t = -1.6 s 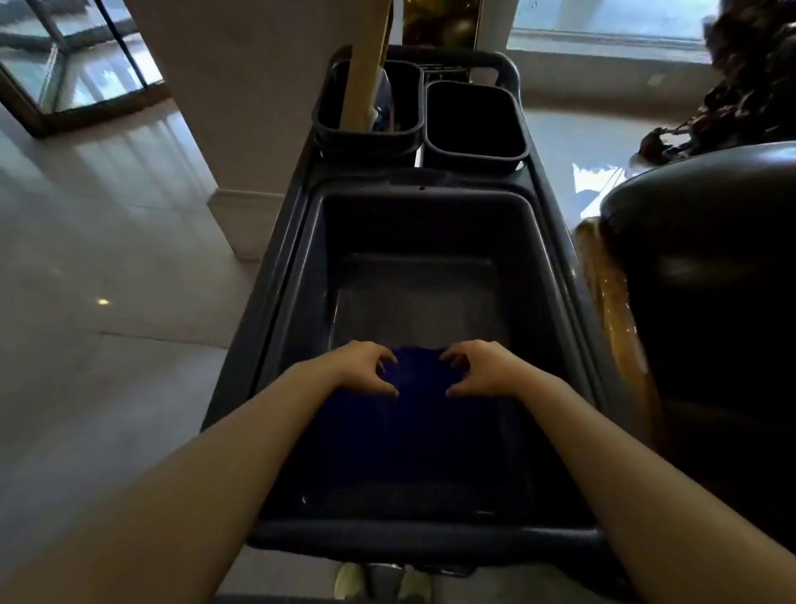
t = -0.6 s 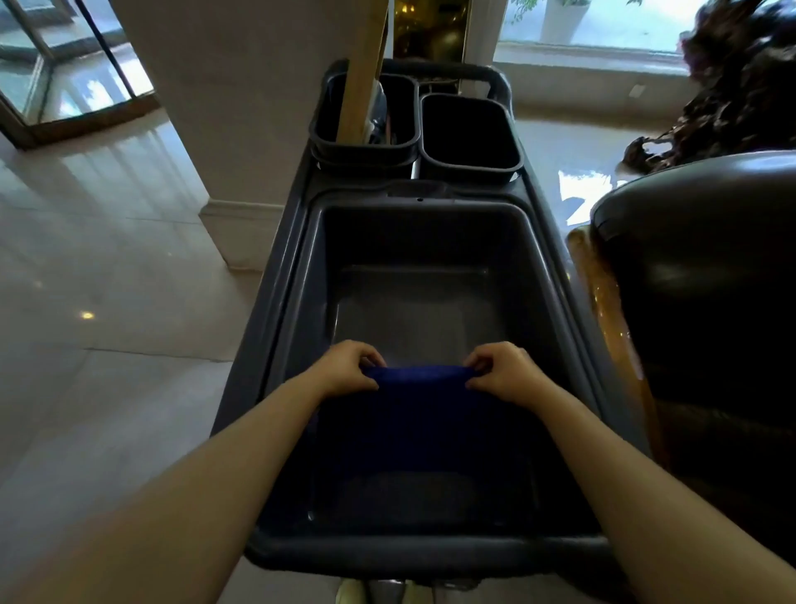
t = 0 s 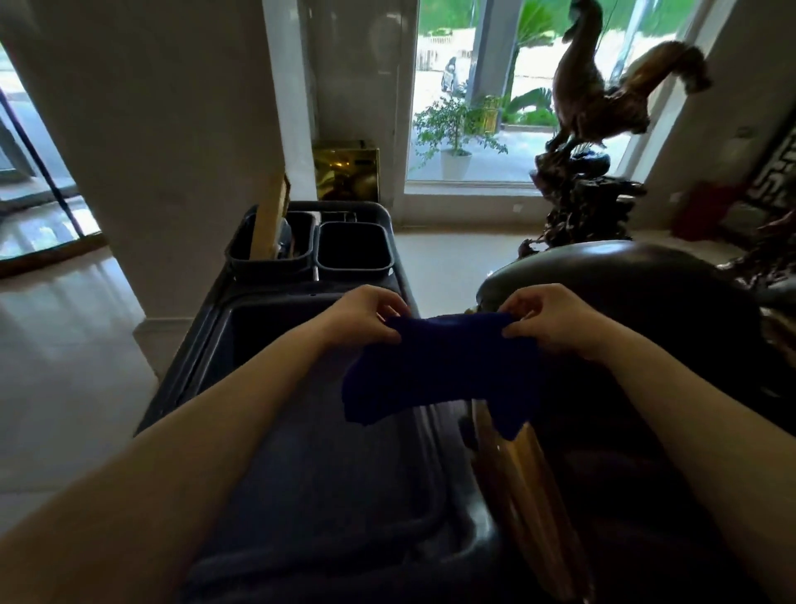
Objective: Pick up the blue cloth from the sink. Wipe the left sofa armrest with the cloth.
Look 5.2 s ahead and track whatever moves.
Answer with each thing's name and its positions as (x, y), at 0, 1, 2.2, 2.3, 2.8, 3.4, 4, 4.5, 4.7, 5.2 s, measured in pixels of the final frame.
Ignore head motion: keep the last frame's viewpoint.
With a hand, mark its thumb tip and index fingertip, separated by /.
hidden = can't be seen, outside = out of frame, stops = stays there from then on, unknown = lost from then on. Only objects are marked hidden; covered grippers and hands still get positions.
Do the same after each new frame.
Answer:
blue cloth: (442, 362) (573, 468) (507, 408) (505, 393) (495, 366) (487, 355) (495, 367) (499, 396) (503, 407) (552, 405)
left hand: (396, 341)/(410, 324) (533, 455)/(545, 444) (514, 417)/(503, 403) (508, 400)/(501, 383) (492, 367)/(488, 348) (484, 352)/(478, 336) (488, 369)/(480, 352) (498, 402)/(490, 376) (493, 412)/(492, 390) (529, 398)/(533, 390)
right hand: (503, 334)/(495, 319) (603, 462)/(596, 449) (511, 416)/(526, 393) (507, 397)/(521, 377) (494, 364)/(506, 351) (483, 344)/(479, 333) (494, 366)/(481, 349) (502, 395)/(493, 374) (511, 408)/(502, 392) (564, 403)/(561, 394)

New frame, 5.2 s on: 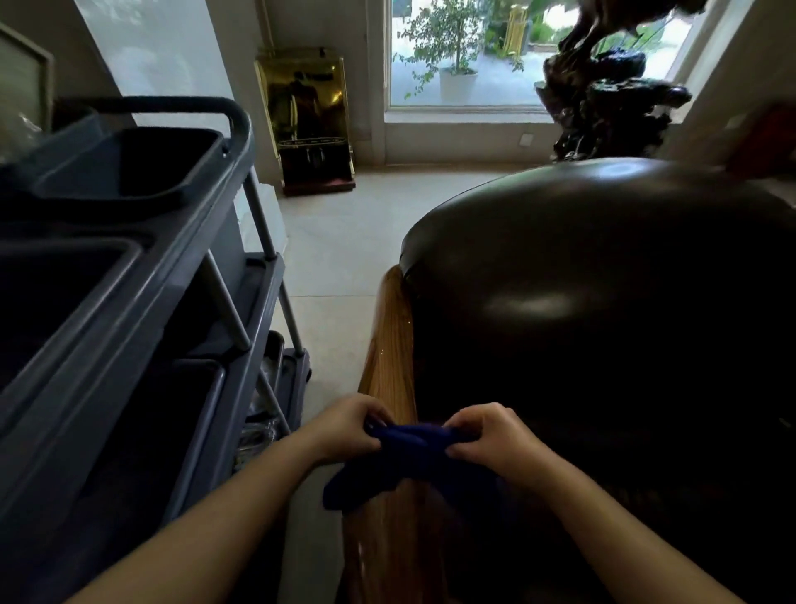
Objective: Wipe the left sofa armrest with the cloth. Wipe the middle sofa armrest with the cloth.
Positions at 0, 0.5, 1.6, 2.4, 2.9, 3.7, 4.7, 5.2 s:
blue cloth: (417, 458) outside outside outside outside outside outside outside
left hand: (381, 440)/(399, 421) outside outside outside outside outside outside outside
right hand: (447, 451)/(437, 438) outside outside outside outside outside outside outside

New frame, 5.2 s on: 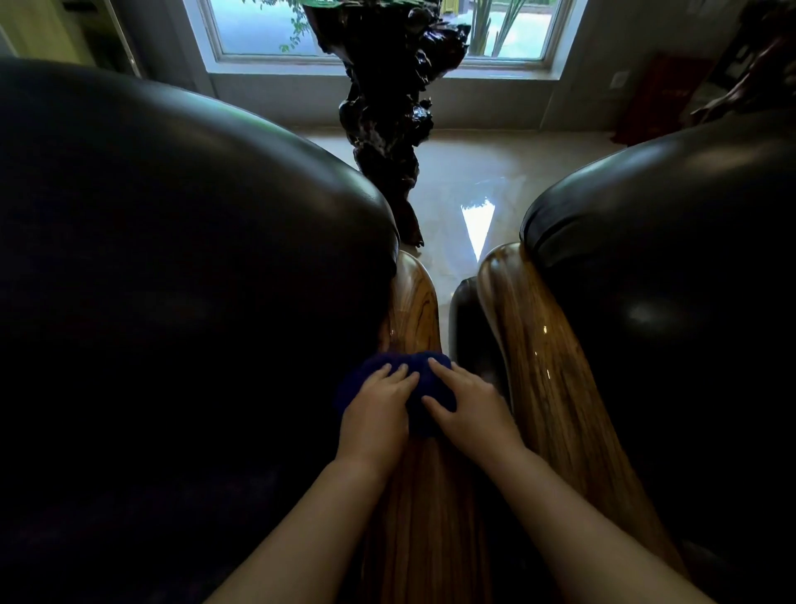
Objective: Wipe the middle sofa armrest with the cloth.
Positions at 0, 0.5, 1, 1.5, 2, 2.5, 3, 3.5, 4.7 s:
blue cloth: (414, 391) (444, 549) hidden outside outside outside (668, 568) (593, 443) (582, 419)
left hand: (404, 391)/(414, 352) (424, 536)/(437, 508) unknown
right hand: (424, 396)/(431, 350) (481, 538)/(464, 492) unknown

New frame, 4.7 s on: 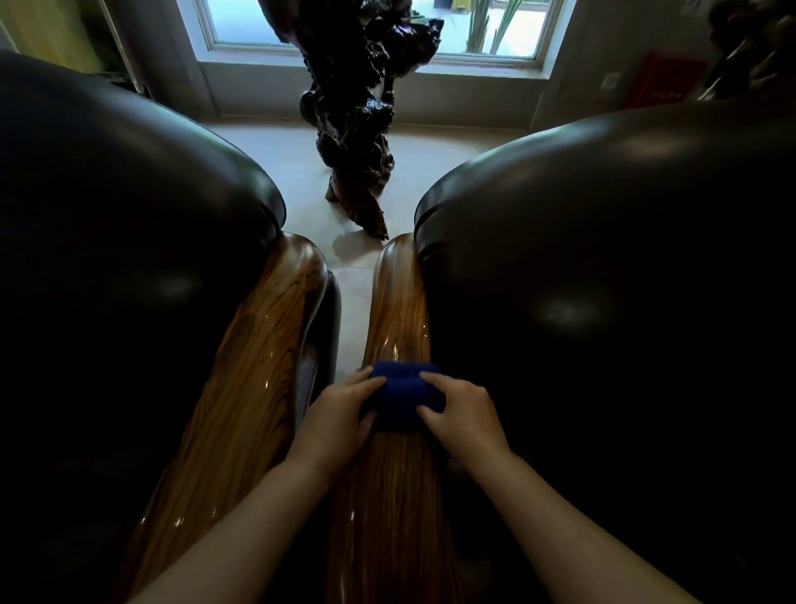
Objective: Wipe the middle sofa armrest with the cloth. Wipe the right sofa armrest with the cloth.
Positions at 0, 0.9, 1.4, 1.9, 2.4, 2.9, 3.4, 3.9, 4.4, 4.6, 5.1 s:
blue cloth: (400, 397) hidden hidden hidden hidden outside outside outside outside outside outside

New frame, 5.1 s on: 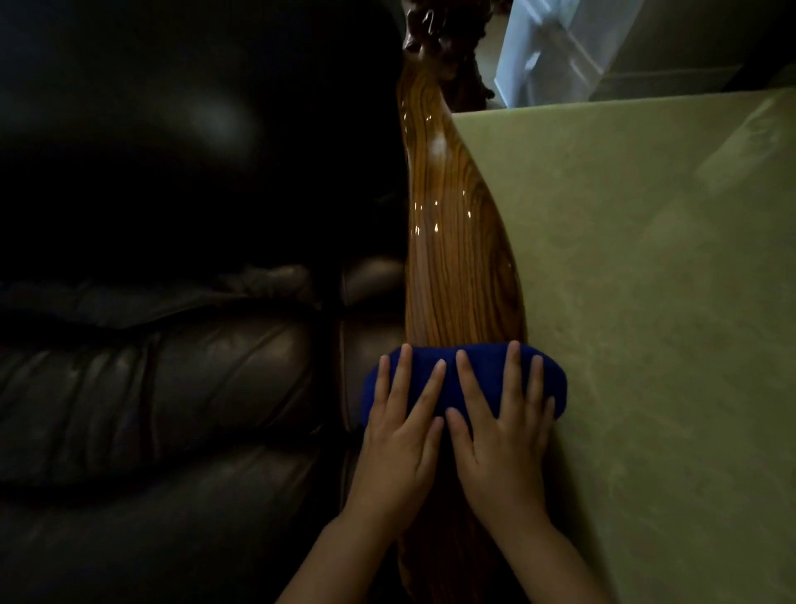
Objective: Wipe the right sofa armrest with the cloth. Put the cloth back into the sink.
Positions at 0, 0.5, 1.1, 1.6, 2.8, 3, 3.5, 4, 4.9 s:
blue cloth: (458, 390) (456, 221) (443, 163) (433, 130) (448, 151) (448, 29) hidden hidden hidden
left hand: (442, 418)/(436, 360) (442, 238)/(440, 189) (447, 188)/(454, 134) (428, 143)/(430, 106) (430, 130)/(436, 120) (422, 19)/(426, 12) unknown
right hand: (450, 409)/(466, 351) (448, 234)/(461, 182) (456, 181)/(461, 141) (445, 138)/(451, 107) (456, 128)/(458, 122) (468, 2)/(467, 4) unknown

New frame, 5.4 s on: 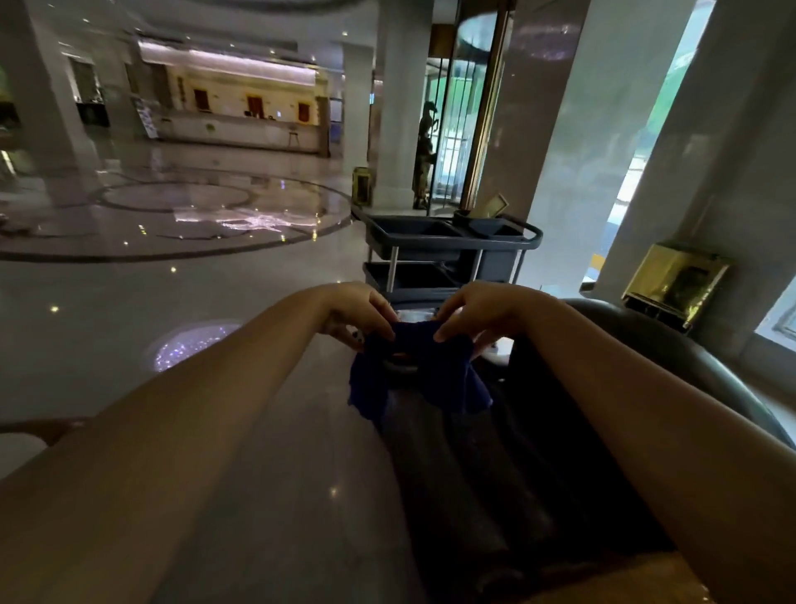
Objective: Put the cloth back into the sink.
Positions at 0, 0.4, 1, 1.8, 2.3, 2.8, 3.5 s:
blue cloth: (419, 359) (361, 270) (365, 207) (382, 188) (402, 197) (406, 229) (402, 240)
left hand: (389, 338)/(400, 329) (344, 257)/(352, 250) (355, 200)/(360, 195) (380, 184)/(383, 182) (401, 195)/(404, 192) (406, 226)/(410, 227) (412, 229)/(419, 230)
right hand: (437, 340)/(432, 331) (375, 261)/(373, 256) (373, 201)/(372, 197) (389, 185)/(391, 186) (407, 196)/(411, 197) (409, 229)/(415, 232) (415, 236)/(423, 239)

